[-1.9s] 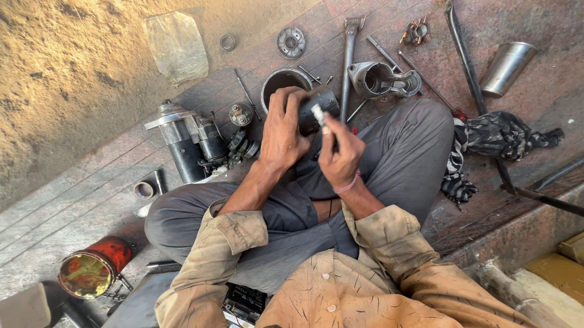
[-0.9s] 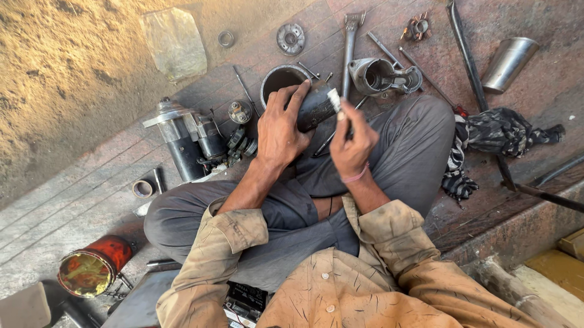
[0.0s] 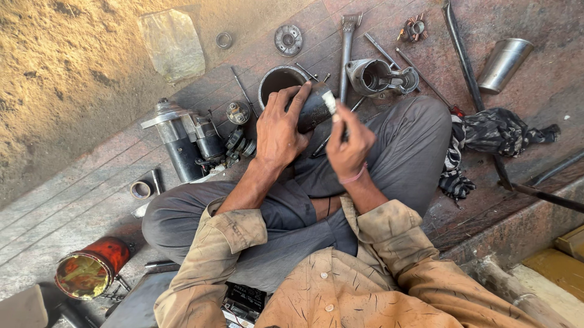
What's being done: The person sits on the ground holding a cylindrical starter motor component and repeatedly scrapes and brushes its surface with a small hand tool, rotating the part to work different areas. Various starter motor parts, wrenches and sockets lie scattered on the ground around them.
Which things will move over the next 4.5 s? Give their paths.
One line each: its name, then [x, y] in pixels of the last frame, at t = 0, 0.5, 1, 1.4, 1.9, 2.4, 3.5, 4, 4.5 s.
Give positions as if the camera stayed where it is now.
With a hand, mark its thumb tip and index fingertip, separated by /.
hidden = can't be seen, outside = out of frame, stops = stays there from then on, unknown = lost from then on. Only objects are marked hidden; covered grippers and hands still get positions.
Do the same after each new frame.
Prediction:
small white-headed brush: [335, 111] [337, 110] [327, 115] [323, 118] [337, 109] [331, 116] [345, 110] [316, 128] [314, 130]
left hand: [306, 134]/[308, 82] [307, 134]/[310, 83] [306, 135]/[310, 84] [303, 135]/[310, 84] [307, 132]/[302, 77] [313, 135]/[299, 74] [313, 129]/[294, 73] [310, 124]/[292, 70] [316, 124]/[285, 70]
right hand: [335, 118]/[335, 104] [338, 114]/[338, 101] [335, 115]/[334, 101] [331, 118]/[330, 104] [338, 116]/[338, 101] [335, 119]/[334, 104] [342, 116]/[342, 104] [325, 127]/[326, 116] [318, 132]/[317, 119]

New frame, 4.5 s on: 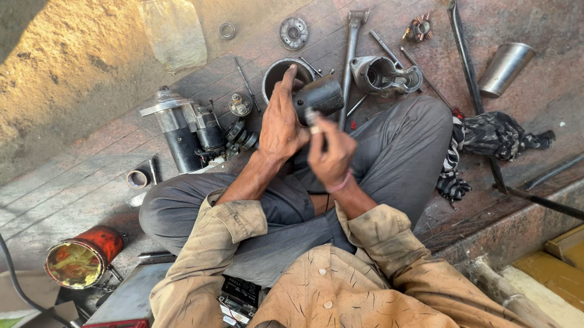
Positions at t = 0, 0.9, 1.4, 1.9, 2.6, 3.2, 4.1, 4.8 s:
small white-headed brush: [315, 126] [313, 124] [337, 110] [323, 119] [316, 122] [337, 108] [321, 119] [333, 113]
right hand: [319, 128]/[318, 115] [324, 122]/[322, 111] [334, 119]/[334, 105] [330, 120]/[329, 109] [327, 120]/[326, 111] [335, 115]/[334, 105] [325, 121]/[324, 111] [331, 120]/[331, 109]

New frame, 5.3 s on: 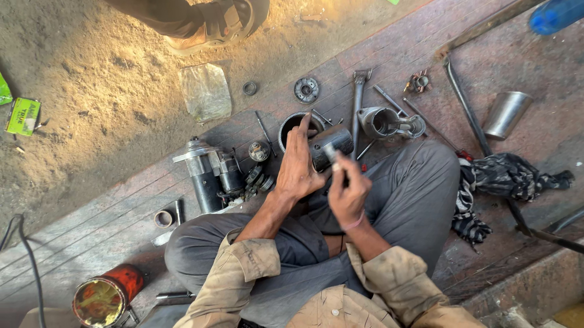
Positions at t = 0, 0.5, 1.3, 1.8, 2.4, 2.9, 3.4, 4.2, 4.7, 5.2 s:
small white-headed brush: [335, 162] [325, 169] [338, 161] [329, 166] [342, 158] [331, 165] [327, 168] [338, 162] stops

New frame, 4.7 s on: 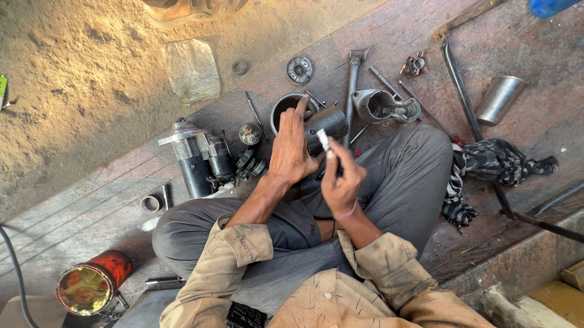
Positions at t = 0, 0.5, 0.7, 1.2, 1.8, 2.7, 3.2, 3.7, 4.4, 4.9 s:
small white-headed brush: [328, 149] [327, 149] [333, 146] [328, 146] [327, 146] [341, 137] [345, 135] [322, 146] [326, 140] [343, 131]
left hand: [325, 151]/[304, 94] [323, 151]/[302, 94] [324, 152]/[304, 94] [322, 152]/[306, 97] [314, 151]/[311, 99] [314, 148]/[309, 107] [314, 147]/[313, 112] [312, 147]/[310, 112] [310, 147]/[311, 111] [313, 146]/[306, 110]
right hand: [333, 149]/[333, 138] [333, 149]/[332, 138] [337, 147]/[337, 135] [336, 145]/[336, 133] [336, 145]/[336, 132] [341, 142]/[342, 130] [343, 140]/[344, 128] [332, 145]/[332, 133] [337, 139]/[337, 128] [340, 140]/[341, 128]

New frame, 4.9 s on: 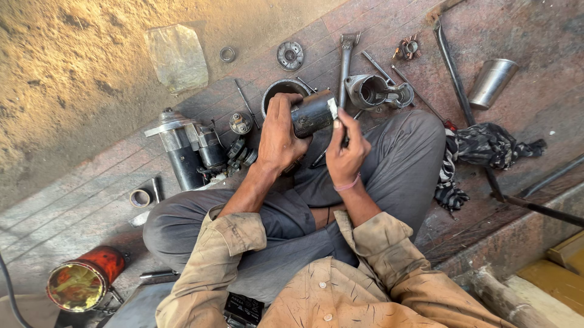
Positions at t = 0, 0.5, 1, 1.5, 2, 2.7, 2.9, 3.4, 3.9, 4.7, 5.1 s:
small white-headed brush: [336, 118] [319, 129] [331, 123] [327, 127] [336, 118] [342, 114] [325, 124] [336, 115] [326, 121] [341, 115] [340, 117]
left hand: [306, 135]/[298, 98] [309, 133]/[296, 98] [309, 134]/[293, 98] [313, 131]/[294, 95] [312, 130]/[293, 95] [314, 130]/[294, 94] [315, 126]/[293, 92] [314, 126]/[298, 92] [308, 131]/[304, 99] [304, 135]/[306, 97] [304, 136]/[307, 98]

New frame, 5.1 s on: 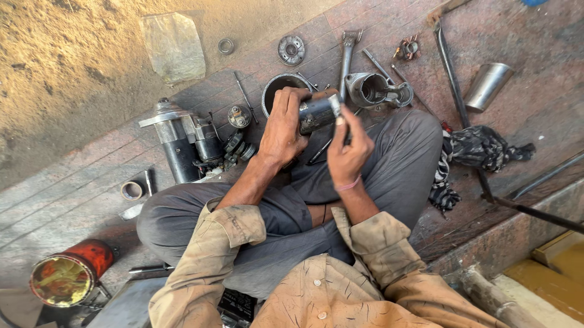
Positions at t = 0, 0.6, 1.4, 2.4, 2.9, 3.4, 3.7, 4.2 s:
small white-headed brush: [339, 115] [317, 131] [313, 130] [313, 126] [308, 129] [303, 130] [301, 130] [308, 126]
left hand: [301, 133]/[306, 94] [312, 127]/[299, 92] stops
right hand: [337, 122]/[338, 109] [317, 136]/[317, 127] [319, 133]/[318, 123] [316, 130]/[313, 119] [312, 131]/[309, 119] [309, 133]/[307, 118] [306, 132]/[305, 119] [311, 130]/[309, 118]

